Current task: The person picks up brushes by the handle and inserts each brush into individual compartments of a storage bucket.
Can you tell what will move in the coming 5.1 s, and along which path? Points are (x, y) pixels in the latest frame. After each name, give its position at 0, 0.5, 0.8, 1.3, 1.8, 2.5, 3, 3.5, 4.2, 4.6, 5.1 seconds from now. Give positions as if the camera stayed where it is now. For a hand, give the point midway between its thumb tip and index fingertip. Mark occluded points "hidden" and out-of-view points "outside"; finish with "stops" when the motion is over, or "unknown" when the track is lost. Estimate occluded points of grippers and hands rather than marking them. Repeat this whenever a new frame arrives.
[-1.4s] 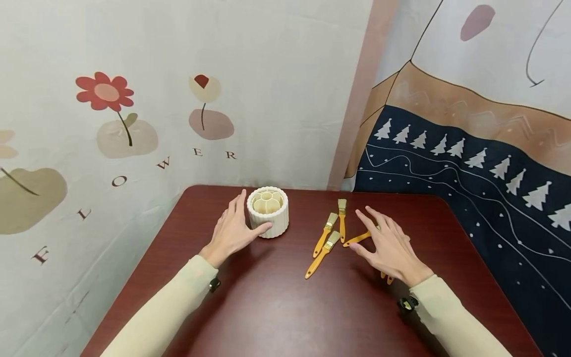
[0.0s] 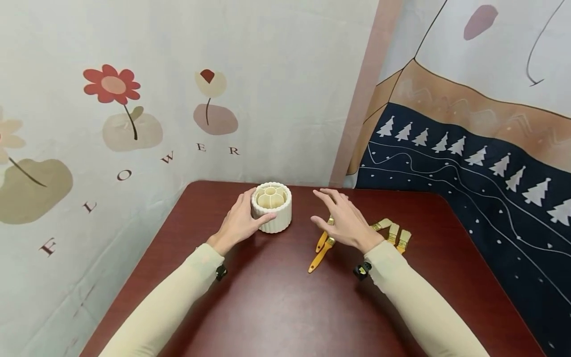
white ribbed storage bucket: (272, 207) (273, 208) (273, 208) (275, 212) (278, 215) (286, 223) (292, 231) (301, 235) stops
left hand: (257, 201) (258, 202) (257, 203) (259, 205) (262, 209) (272, 219) (278, 227) (287, 233) stops
right hand: (305, 205) (297, 203) (293, 204) (286, 205) (287, 210) (293, 217) (299, 227) (308, 232) (312, 234) (313, 232) (319, 222)

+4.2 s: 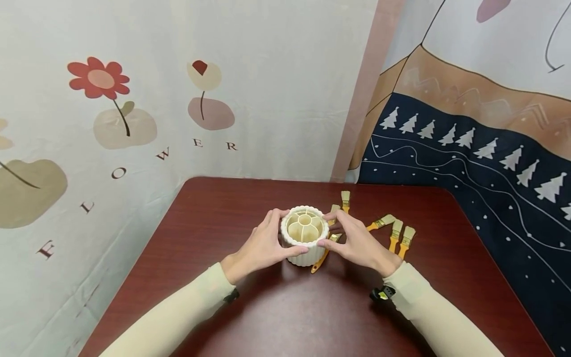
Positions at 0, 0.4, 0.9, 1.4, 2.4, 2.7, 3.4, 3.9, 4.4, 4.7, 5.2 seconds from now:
yellow-handled paint brush: (346, 208) (346, 208) (346, 208) (346, 208) (346, 212) (347, 212) (350, 210) (351, 207) (349, 204) (350, 202) (350, 197)
right hand: (312, 233) (313, 232) (319, 221) (334, 209) (340, 202) (340, 203) (340, 201) (340, 199) (339, 196) (339, 193) (341, 188)

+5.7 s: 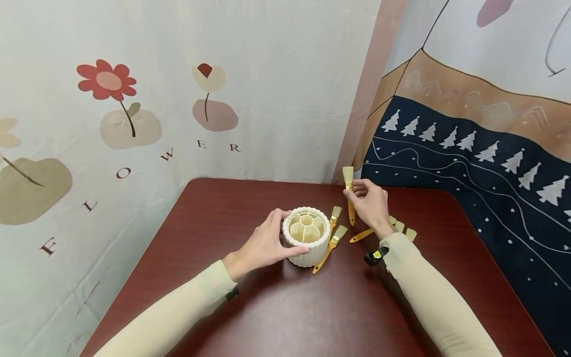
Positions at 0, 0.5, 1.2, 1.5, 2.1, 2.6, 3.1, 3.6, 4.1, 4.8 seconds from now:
yellow-handled paint brush: (351, 196) (347, 198) (342, 204) (341, 205) (337, 206) (332, 207) (326, 208) (321, 213) (316, 220) (312, 230)
right hand: (341, 187) (339, 192) (333, 200) (332, 202) (327, 203) (322, 205) (317, 208) (313, 214) (307, 223) (305, 238)

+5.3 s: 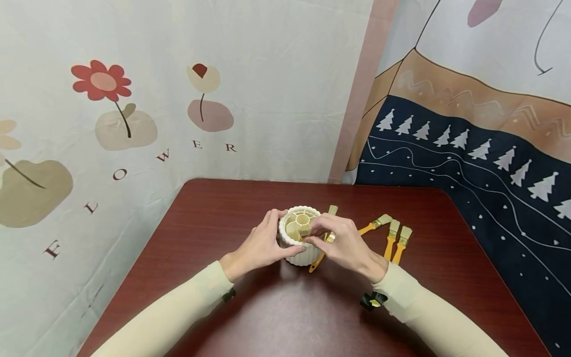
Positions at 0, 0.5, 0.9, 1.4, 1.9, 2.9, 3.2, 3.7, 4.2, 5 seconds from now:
right hand: (299, 240) (298, 241) (299, 241) (299, 241) (299, 241) (308, 232) (323, 226) (359, 225) (389, 229) (398, 236)

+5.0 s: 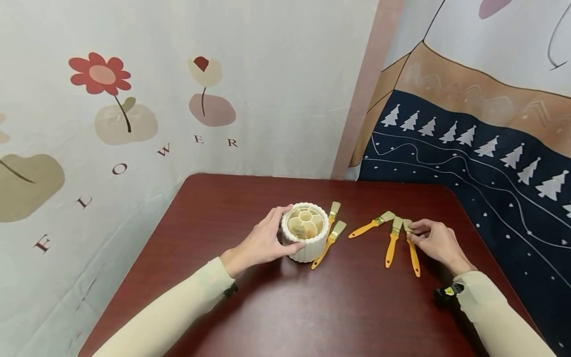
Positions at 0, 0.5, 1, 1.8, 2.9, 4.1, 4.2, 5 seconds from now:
yellow-handled paint brush: (412, 248) (416, 246) (420, 247) (410, 232) (396, 225) (380, 223) (378, 222) (361, 216)
right hand: (401, 233) (407, 235) (409, 236) (394, 221) (380, 217) (364, 213) (362, 213) (350, 213)

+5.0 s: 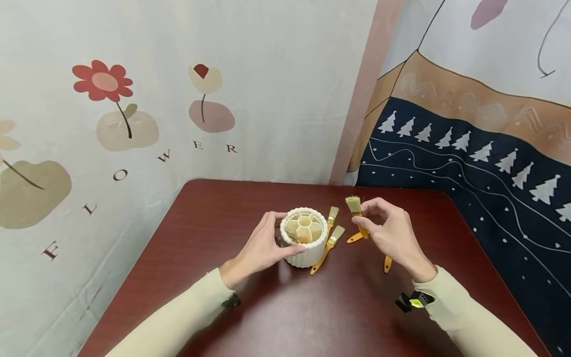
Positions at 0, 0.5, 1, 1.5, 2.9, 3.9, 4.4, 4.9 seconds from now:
yellow-handled paint brush: (359, 217) (352, 217) (345, 216) (335, 215) (316, 218) (312, 226) (311, 230) (312, 234)
right hand: (349, 216) (344, 217) (336, 216) (325, 216) (307, 218) (304, 229) (304, 236) (304, 241)

